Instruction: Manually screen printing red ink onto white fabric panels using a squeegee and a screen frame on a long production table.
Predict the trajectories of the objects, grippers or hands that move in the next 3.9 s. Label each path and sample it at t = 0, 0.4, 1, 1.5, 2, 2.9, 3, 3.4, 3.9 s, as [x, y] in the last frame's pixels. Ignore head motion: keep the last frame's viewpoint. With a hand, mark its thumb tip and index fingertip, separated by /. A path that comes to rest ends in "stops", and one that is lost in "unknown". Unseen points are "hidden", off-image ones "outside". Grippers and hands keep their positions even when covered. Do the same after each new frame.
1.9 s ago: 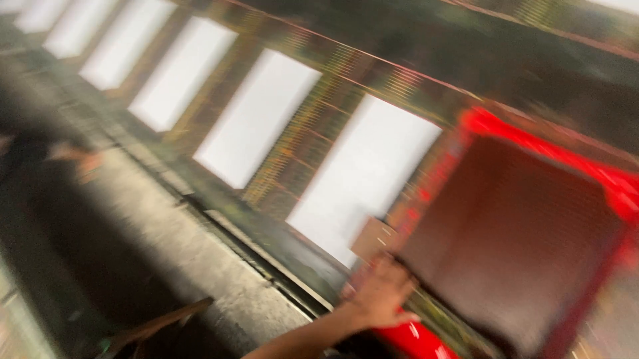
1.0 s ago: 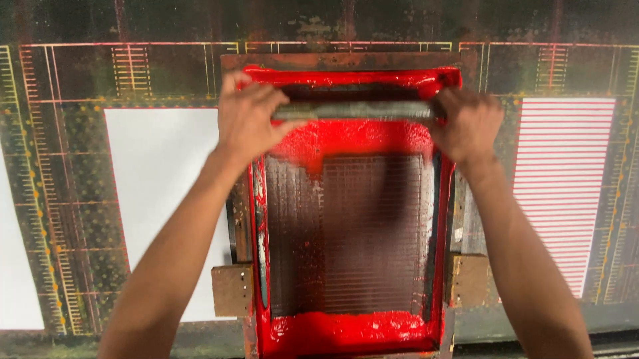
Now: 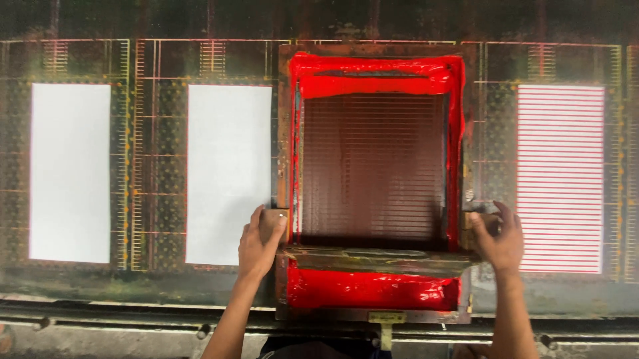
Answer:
wooden screen printing frame with red ink: [374, 182] [336, 167] [356, 190] [349, 175] [349, 175] [349, 175] [349, 175] [355, 176] [324, 178]
long wooden squeegee: [377, 260] [343, 255] [390, 255] [354, 279] [351, 150] [338, 278] [337, 261] [332, 258] [284, 259]
left hand: [281, 220]/[262, 204] [236, 216]/[226, 205] [288, 216]/[273, 210] [310, 285]/[303, 268] [304, 157]/[300, 142] [292, 287]/[284, 264] [265, 234]/[242, 215] [219, 222]/[210, 205] [180, 221]/[175, 212]
right hand: [473, 216]/[495, 201] [471, 214]/[459, 213] [496, 213]/[482, 216] [408, 294]/[410, 270] [407, 163]/[412, 150] [384, 299]/[394, 255] [416, 238]/[446, 216] [445, 215]/[450, 212] [396, 225]/[409, 222]

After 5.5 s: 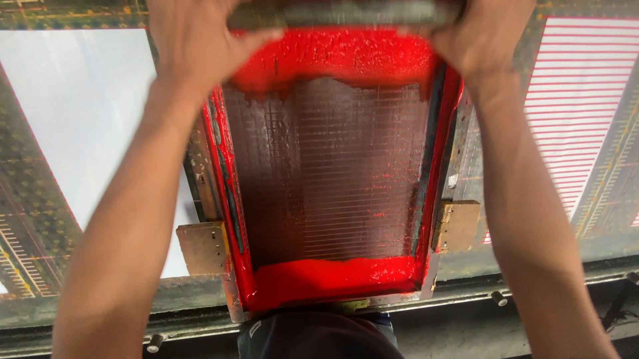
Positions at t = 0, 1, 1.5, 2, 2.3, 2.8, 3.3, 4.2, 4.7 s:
wooden screen printing frame with red ink: [332, 160] [335, 149] [346, 143] [336, 150] [331, 143] [331, 143] [331, 143] [338, 156] [321, 140]
long wooden squeegee: hidden [338, 314] [350, 335] [327, 311] [320, 303] [336, 325] outside outside [338, 333]

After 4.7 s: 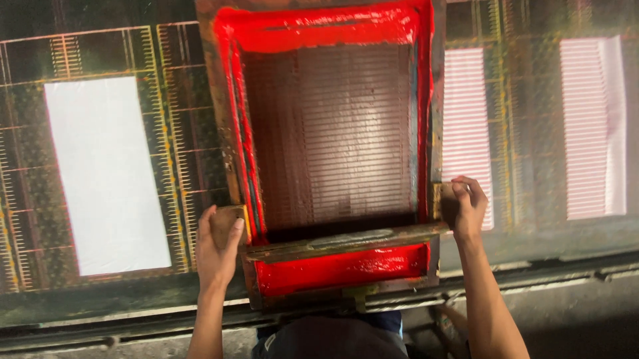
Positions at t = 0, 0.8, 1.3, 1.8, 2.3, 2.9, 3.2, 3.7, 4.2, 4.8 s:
wooden screen printing frame with red ink: [332, 155] [332, 151] [332, 151] [332, 151] [332, 151] [335, 148] [272, 151] [316, 165] [313, 156] [313, 156]
long wooden squeegee: [347, 242] [330, 237] [332, 278] [304, 35] [320, 279] [314, 242] [228, 259] [288, 239] [296, 276] [281, 84]
left hand: [242, 218]/[215, 207] [285, 255]/[272, 232] [283, 286]/[281, 275] unknown
right hand: [456, 181]/[456, 177] [375, 232]/[383, 214] [399, 280]/[386, 260] [340, 46]/[367, 33] [370, 275]/[378, 260] [435, 171]/[421, 178] [366, 191]/[358, 186] [400, 184]/[400, 186] [361, 275]/[360, 252] [356, 97]/[354, 85]

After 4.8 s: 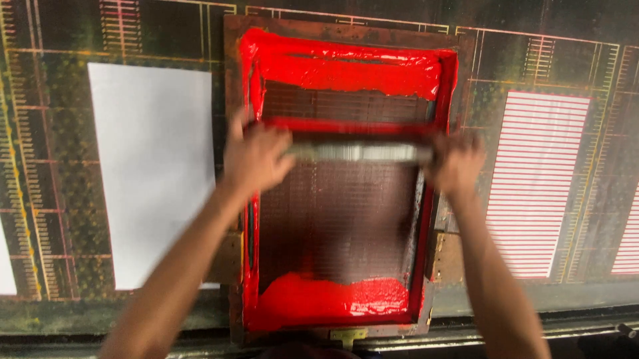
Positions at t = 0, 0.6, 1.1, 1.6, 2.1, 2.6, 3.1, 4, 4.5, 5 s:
wooden screen printing frame with red ink: [341, 184] [341, 184] [354, 201] [394, 195] [338, 203] [329, 192] [329, 192] [329, 192] [332, 201] [257, 201]
long wooden squeegee: [357, 149] [344, 355] outside outside outside outside [326, 217] outside outside outside
left hand: [295, 159]/[288, 140] [286, 356]/[283, 340] outside/[163, 337] outside/[173, 336] [191, 341]/[175, 302] outside [261, 224]/[264, 208] outside outside/[150, 317] outside/[26, 324]
right hand: [427, 160]/[429, 148] [386, 346]/[405, 322] [446, 303]/[464, 286] [485, 296]/[488, 288] [447, 293]/[452, 289] outside [403, 218]/[398, 206] outside/[384, 337] [442, 277]/[434, 273] [348, 311]/[344, 304]

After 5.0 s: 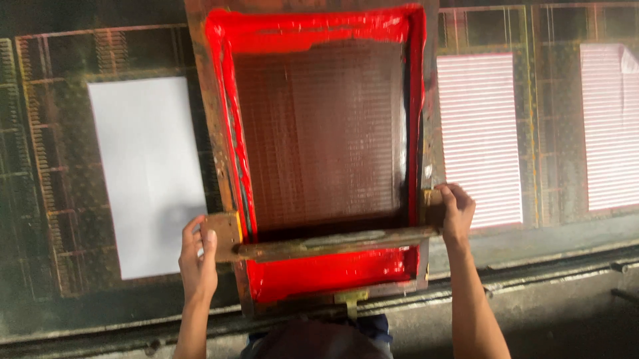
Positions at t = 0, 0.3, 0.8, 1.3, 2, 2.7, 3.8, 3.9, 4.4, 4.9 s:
wooden screen printing frame with red ink: [324, 155] [357, 165] [360, 158] [360, 158] [360, 158] [357, 167] [350, 158] stops
long wooden squeegee: [337, 242] [383, 238] [386, 275] [376, 108] [383, 286] [362, 266] [377, 264] [378, 294] [359, 180] [354, 125]
left hand: [211, 233]/[204, 218] [282, 224]/[254, 213] [338, 288]/[334, 272] [325, 114]/[315, 100] [336, 301]/[331, 285] [253, 246]/[223, 225] [334, 288]/[318, 264] [332, 307]/[323, 292] [309, 194]/[304, 179] [312, 143]/[302, 130]
right hand: [443, 187]/[434, 191] [485, 181]/[471, 188] [445, 270]/[438, 254] [438, 112]/[434, 103] [436, 285]/[437, 266] [462, 191]/[462, 196] [419, 274]/[426, 248] [433, 289]/[429, 266] [418, 188]/[419, 169] [394, 132]/[411, 119]

